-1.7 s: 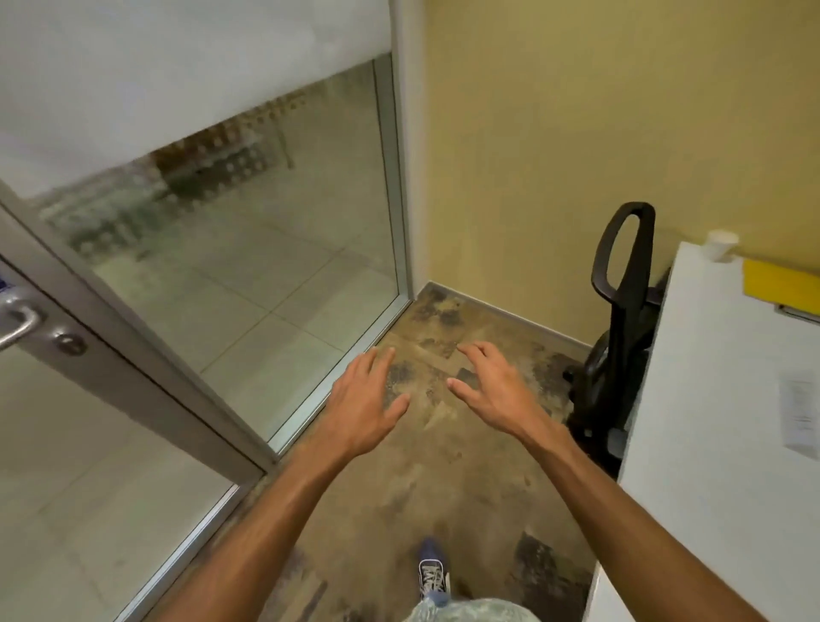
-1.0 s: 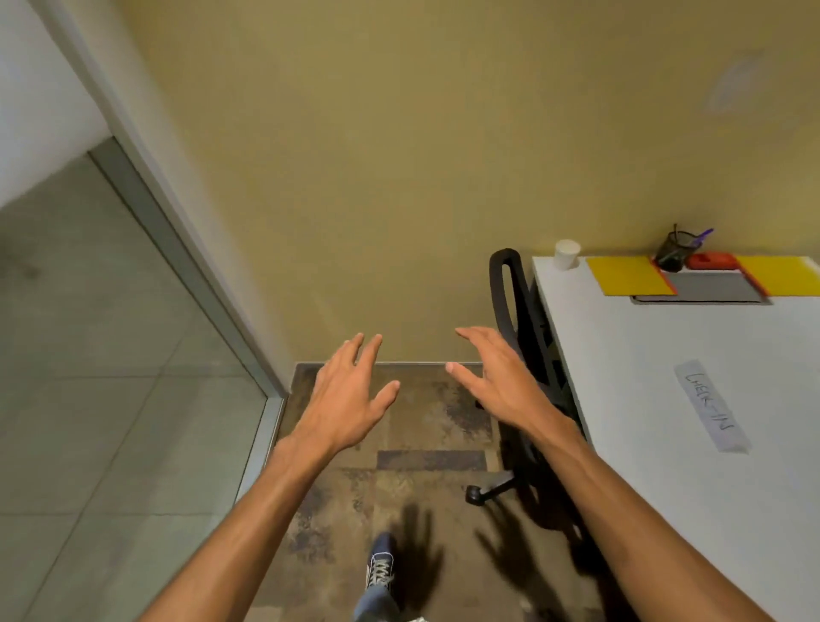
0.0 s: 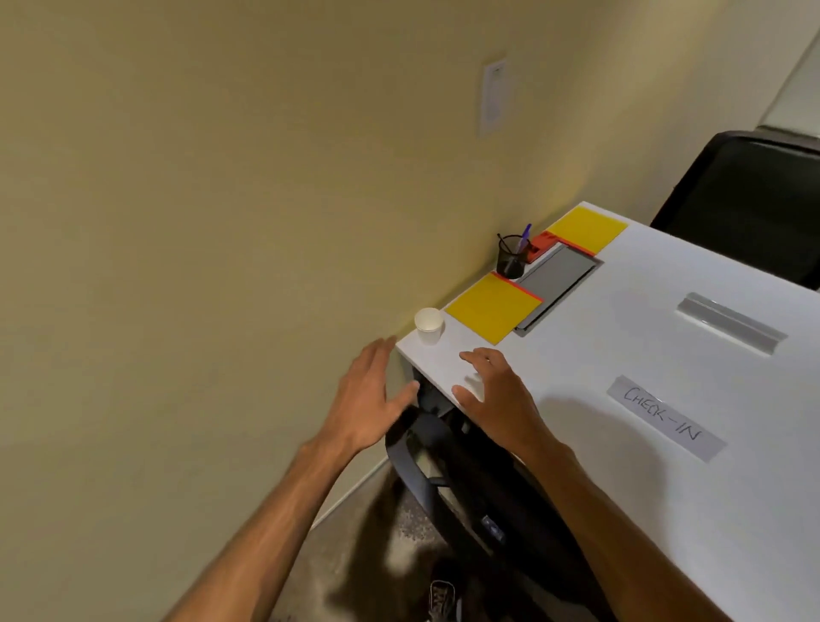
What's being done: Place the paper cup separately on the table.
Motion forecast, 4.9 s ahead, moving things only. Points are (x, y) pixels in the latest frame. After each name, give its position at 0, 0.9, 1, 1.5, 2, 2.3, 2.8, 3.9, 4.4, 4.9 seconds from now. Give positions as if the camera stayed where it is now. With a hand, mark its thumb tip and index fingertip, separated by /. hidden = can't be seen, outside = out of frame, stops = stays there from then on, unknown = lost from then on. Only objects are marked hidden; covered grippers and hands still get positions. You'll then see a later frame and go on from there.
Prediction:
white paper cup: (429, 322) (435, 317) (437, 319) (459, 320) (515, 357) (561, 401) (735, 572) outside outside outside
white paper cup: (430, 330) (447, 328) (449, 328) (460, 327) (527, 386) (575, 435) outside outside outside outside
left hand: (415, 381)/(392, 335) (440, 335)/(431, 297) (441, 334)/(433, 299) (464, 334)/(465, 309) (514, 382)/(541, 353) (561, 433)/(588, 400) (734, 584)/(737, 501) outside (818, 512)/(817, 465) (809, 512)/(811, 463)
right hand: (456, 390)/(465, 359) (456, 350)/(474, 336) (458, 352)/(476, 340) (465, 344)/(487, 332) (492, 377)/(534, 361) (536, 423)/(585, 407) outside outside outside outside

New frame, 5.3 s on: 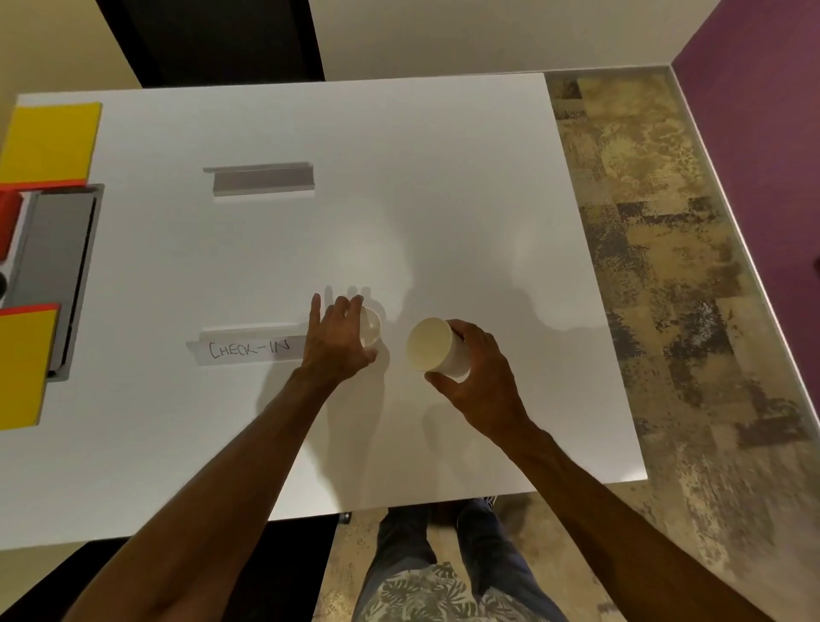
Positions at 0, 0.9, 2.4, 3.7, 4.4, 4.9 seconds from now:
white paper cup: (437, 349) (606, 354) outside outside outside outside
left hand: (379, 354)/(356, 299) (616, 397)/(601, 326) outside outside outside outside
right hand: (423, 375)/(448, 327) (585, 369)/(626, 328) outside outside outside outside

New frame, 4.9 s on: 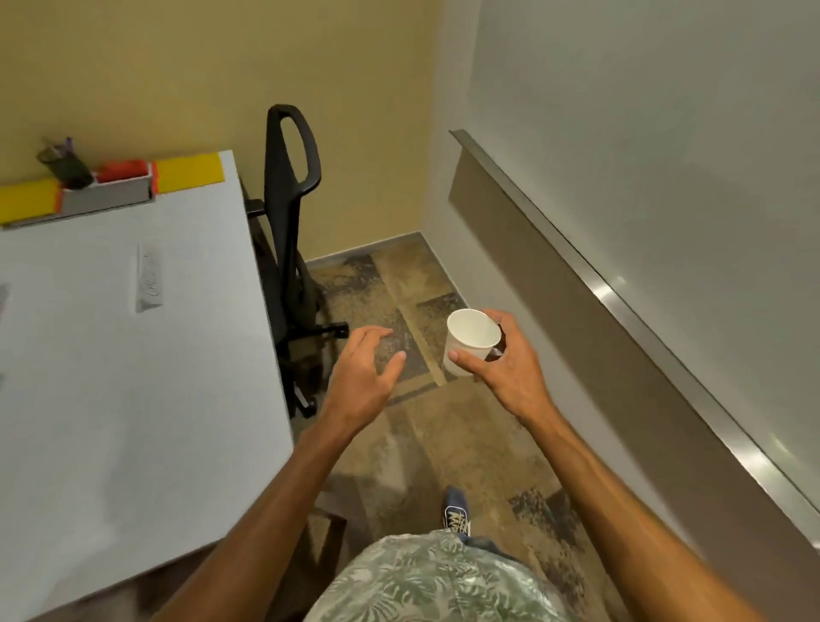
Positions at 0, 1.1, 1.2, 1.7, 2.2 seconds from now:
white paper cup: (470, 340) (216, 227) (186, 231) (110, 292) (122, 309)
left hand: (402, 352)/(394, 331) (181, 258)/(158, 256) (158, 271)/(134, 269) (111, 302)/(69, 315) (106, 303)/(70, 320)
right hand: (450, 354)/(476, 316) (211, 243)/(204, 211) (184, 249)/(173, 218) (127, 303)/(96, 287) (148, 311)/(102, 305)

